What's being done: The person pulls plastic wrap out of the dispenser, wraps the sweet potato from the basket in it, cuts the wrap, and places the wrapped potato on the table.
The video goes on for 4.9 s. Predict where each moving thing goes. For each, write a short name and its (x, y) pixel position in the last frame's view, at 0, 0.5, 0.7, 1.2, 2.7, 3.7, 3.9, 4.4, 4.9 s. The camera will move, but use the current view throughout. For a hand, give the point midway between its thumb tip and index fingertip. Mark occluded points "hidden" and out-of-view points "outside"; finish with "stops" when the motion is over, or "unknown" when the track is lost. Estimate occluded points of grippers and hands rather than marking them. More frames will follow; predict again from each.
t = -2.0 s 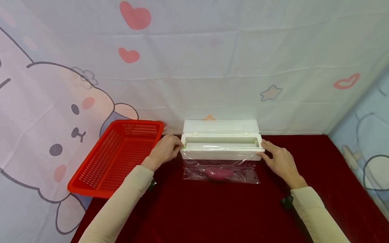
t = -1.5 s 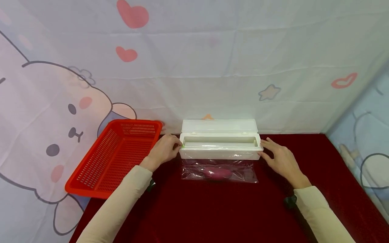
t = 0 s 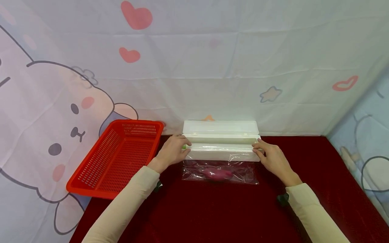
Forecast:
left hand: (189, 146) (190, 147) (190, 147) (189, 148) (186, 151) (185, 154) (185, 155) (185, 158) (185, 160)
right hand: (248, 147) (249, 150) (250, 151) (250, 153) (250, 155) (251, 159) (251, 160) (252, 164) (252, 166)

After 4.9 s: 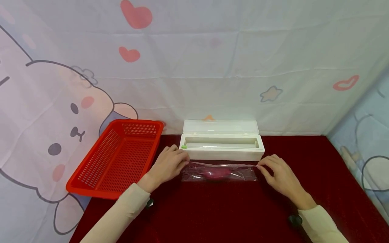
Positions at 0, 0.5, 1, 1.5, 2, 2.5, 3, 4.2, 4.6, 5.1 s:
left hand: (186, 159) (186, 162) (186, 163) (186, 166) (187, 167) (187, 170) (187, 171) (188, 174) stops
right hand: (253, 165) (253, 167) (253, 169) (252, 171) (252, 173) (252, 175) (251, 177) stops

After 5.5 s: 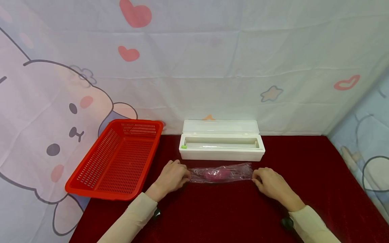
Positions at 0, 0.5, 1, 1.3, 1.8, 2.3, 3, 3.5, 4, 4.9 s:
left hand: (188, 176) (186, 175) (182, 172) (183, 170) (188, 167) (193, 166) (197, 168) (199, 169) stops
right hand: (249, 177) (248, 177) (250, 174) (247, 172) (243, 170) (237, 169) (231, 170) (228, 170) stops

